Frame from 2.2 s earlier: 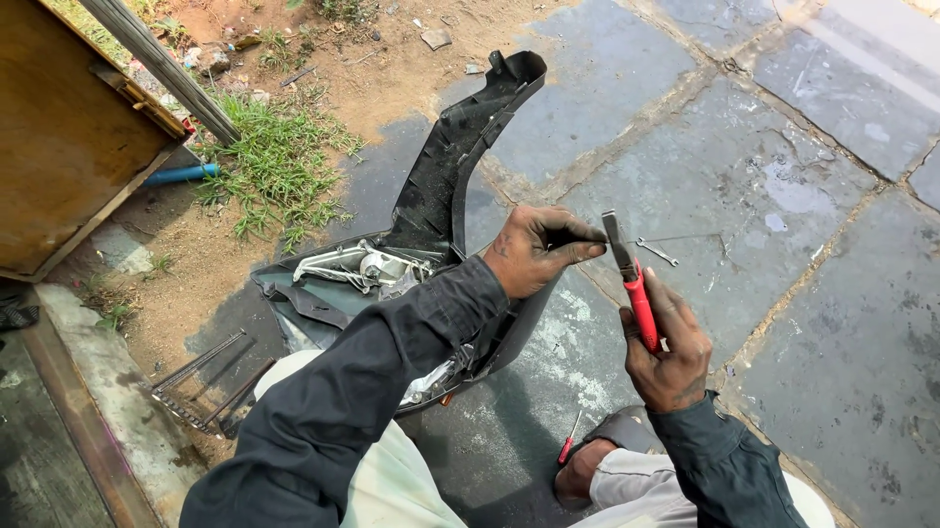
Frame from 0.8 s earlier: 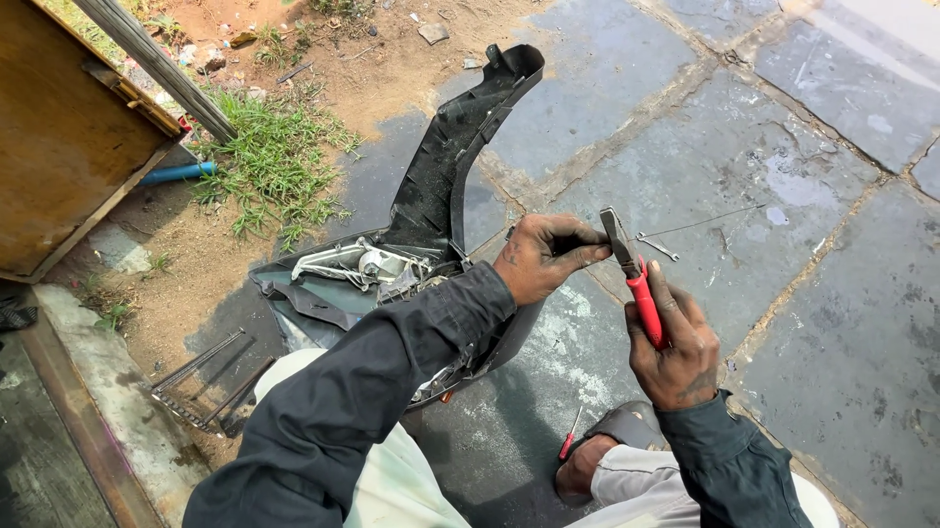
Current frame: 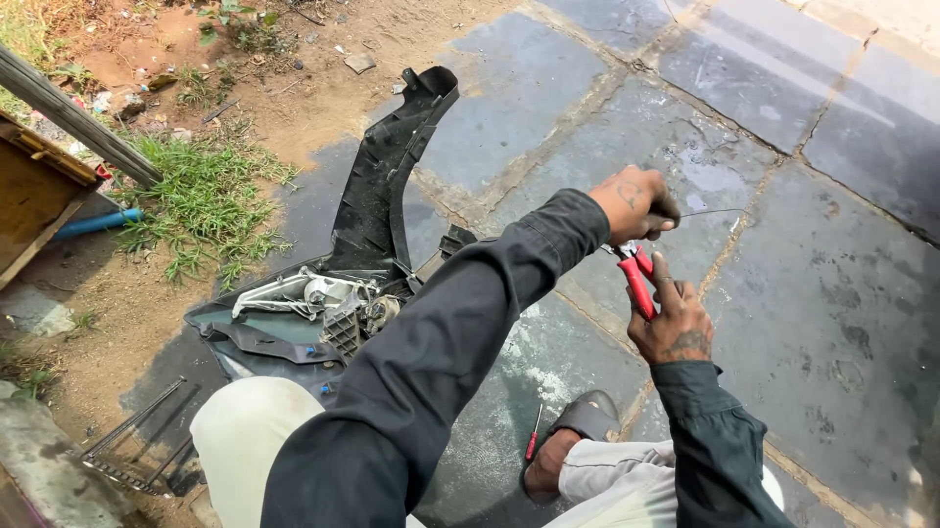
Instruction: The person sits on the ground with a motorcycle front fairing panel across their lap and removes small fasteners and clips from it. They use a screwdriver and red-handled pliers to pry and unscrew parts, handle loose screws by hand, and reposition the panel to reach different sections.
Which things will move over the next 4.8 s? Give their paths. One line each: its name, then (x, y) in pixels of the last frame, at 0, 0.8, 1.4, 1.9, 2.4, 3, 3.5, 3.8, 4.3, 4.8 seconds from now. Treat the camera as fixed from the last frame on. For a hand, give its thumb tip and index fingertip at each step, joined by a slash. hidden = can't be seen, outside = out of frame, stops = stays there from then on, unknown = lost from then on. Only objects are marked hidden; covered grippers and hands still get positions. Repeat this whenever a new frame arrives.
red-handled pliers: (633, 268) (585, 321) (593, 325) (589, 318) (582, 323) (568, 367) (527, 398) stops
thin metal wire: (693, 214) (612, 264) (593, 242) (587, 239) (567, 238) (575, 223) (561, 274) (564, 315) (570, 302) (556, 331)
left hand: (669, 225)/(674, 222) (602, 277)/(605, 273) (585, 255)/(584, 245) (579, 253)/(582, 249) (565, 254)/(562, 249) (563, 256)/(569, 244) (553, 301)/(558, 295) (560, 326)/(564, 317) (555, 308)/(562, 309) (551, 342)/(547, 328)
right hand: (633, 300)/(657, 253) (608, 352)/(604, 308) (611, 358)/(612, 315) (610, 352)/(606, 311) (606, 356)/(598, 318) (565, 374)/(569, 374) (595, 275)/(579, 268) (568, 313)/(569, 296) (579, 298)/(567, 285) (568, 341)/(559, 323)

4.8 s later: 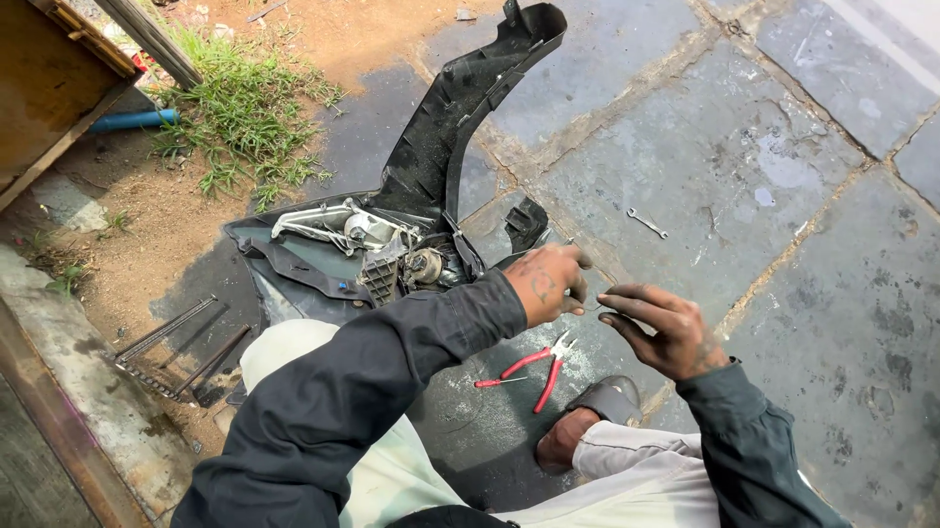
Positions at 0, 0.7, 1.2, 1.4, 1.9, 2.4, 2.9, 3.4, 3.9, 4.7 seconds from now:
thin metal wire: (593, 305) (592, 302) (611, 301) (616, 294) (618, 291) (621, 291) (618, 288) (617, 261) (620, 257) (619, 267)
left hand: (584, 315)/(582, 299) (583, 302)/(581, 297) (593, 299)/(608, 253) (600, 294)/(615, 270) (603, 289)/(617, 268) (606, 286)/(620, 270) (613, 273)/(619, 266) (618, 247)/(615, 247) (624, 249)/(618, 247) (619, 258)/(622, 245)
right hand: (606, 319)/(601, 298) (599, 308)/(609, 287) (610, 312)/(624, 275) (616, 310)/(631, 276) (615, 306)/(633, 278) (617, 305)/(635, 276) (614, 302)/(636, 269) (611, 277)/(627, 259) (615, 275)/(625, 253) (614, 278)/(605, 276)

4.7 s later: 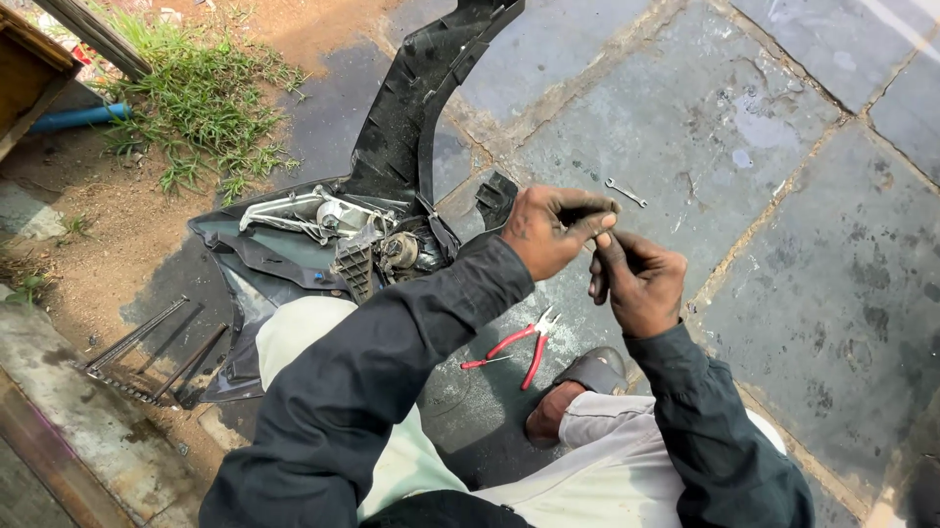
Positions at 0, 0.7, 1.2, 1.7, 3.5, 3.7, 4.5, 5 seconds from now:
red-handled pliers: (532, 342) (532, 342) (532, 342) (532, 342) hidden (809, 241) (680, 255) (664, 261)
thin metal wire: (607, 230) (587, 215) (589, 236) (570, 194) (700, 50) (624, 194) (611, 257) (607, 262)
left hand: (606, 221)/(609, 207) (591, 204)/(595, 193) (574, 238)/(594, 213) (561, 190)/(570, 181) (698, 50)/(700, 50) (610, 199)/(618, 197) (598, 260)/(598, 264) (599, 268)/(597, 270)
right hand: (602, 242)/(592, 241) (585, 236)/(582, 228) (588, 243)/(587, 237) (524, 353)/(539, 367) unknown

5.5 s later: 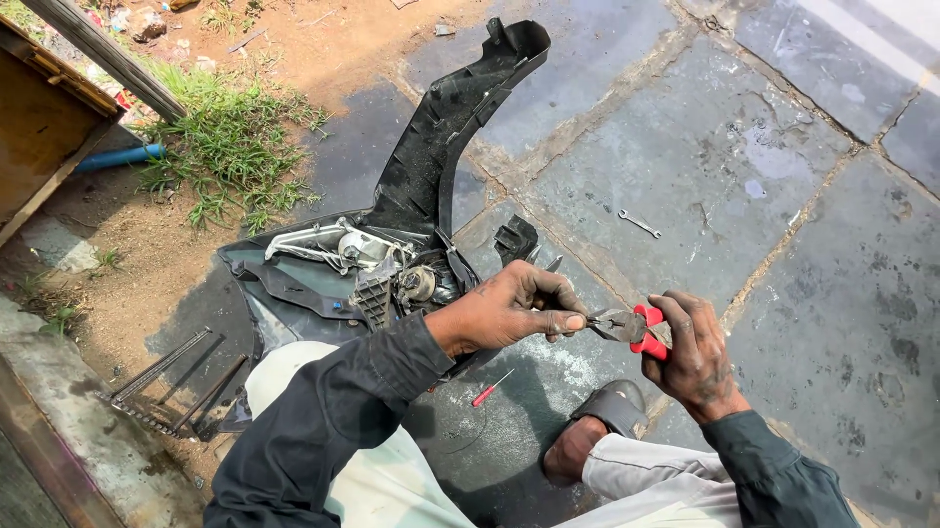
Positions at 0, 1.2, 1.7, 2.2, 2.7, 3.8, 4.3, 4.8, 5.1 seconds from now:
red-handled pliers: (639, 329) (517, 396) stops
thin metal wire: (587, 321) (593, 283) (613, 276) (560, 277) (520, 319) (537, 331) (524, 342) hidden hidden
black motorcycle front fairing panel: (397, 264) (397, 264) (410, 273) (424, 274) (418, 258) (393, 267) (378, 260) (384, 259) (388, 256)
left hand: (579, 327)/(581, 325) (582, 289)/(588, 279) (582, 293)/(559, 233) (516, 283)/(501, 265) (500, 296)/(493, 291) (498, 336)/(495, 321) (491, 339)/(503, 312) (481, 344)/(506, 315) (477, 345)/(506, 311)
right hand: (649, 336)/(658, 296) (595, 310)/(594, 278) (601, 290)/(592, 279) (567, 279)/(560, 270) (526, 317)/(518, 310) (532, 338)/(533, 353) (524, 343)/(531, 329) (529, 371)/(524, 317) (530, 361)/(522, 321)

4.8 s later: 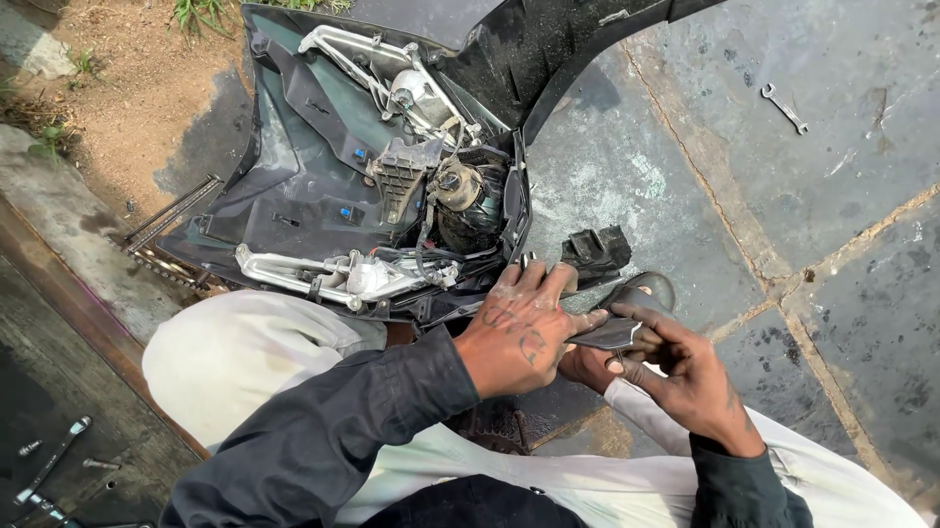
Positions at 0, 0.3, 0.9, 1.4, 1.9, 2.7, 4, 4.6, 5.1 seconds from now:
black motorcycle front fairing panel: (438, 170) (444, 165) (443, 165) (436, 169) (435, 168) (436, 195) (460, 171) (454, 184) (461, 178)
left hand: (562, 346)/(605, 312) (555, 346)/(606, 306) (556, 339)/(611, 297) (567, 349)/(614, 300) (565, 348)/(610, 301) (579, 327)/(585, 297) (600, 284)/(614, 240) (604, 288)/(612, 254) (600, 279)/(616, 243)
right hand: (611, 381)/(619, 300) (619, 374)/(616, 304) (645, 323)/(617, 305) (633, 298)/(618, 295) (623, 296)/(616, 295) (616, 330)/(620, 285) (624, 298)/(624, 298) (626, 288)/(624, 290) (628, 292)/(633, 285)

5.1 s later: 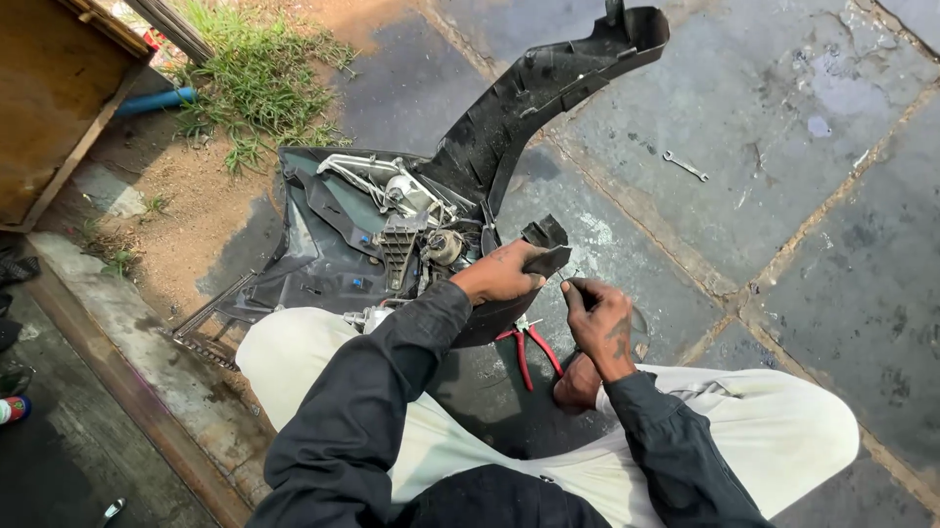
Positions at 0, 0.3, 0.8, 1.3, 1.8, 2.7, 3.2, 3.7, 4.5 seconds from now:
thin metal wire: (562, 277) (561, 276) (565, 283) (565, 279) (570, 279) (574, 298) (551, 303) (546, 300) (550, 295)
black motorcycle front fairing panel: (429, 232) (433, 229) (426, 230) (434, 233) (454, 230) (472, 282) (475, 250) (457, 226) (463, 221)
left hand: (543, 283)/(550, 258) (546, 292)/(561, 275) (567, 275)/(544, 286) (537, 309)/(531, 267) (525, 310)/(527, 280) (558, 357)/(485, 309) (531, 327)/(503, 264) (526, 304)/(524, 288) (530, 341)/(540, 292)
right hand: (564, 287)/(569, 283) (560, 280)/(563, 278) (565, 289)/(569, 284) (568, 284)/(570, 276) (570, 287)/(570, 264) (579, 300)/(586, 284) (552, 304)/(559, 291) (547, 304)/(547, 288) (553, 300)/(550, 288)

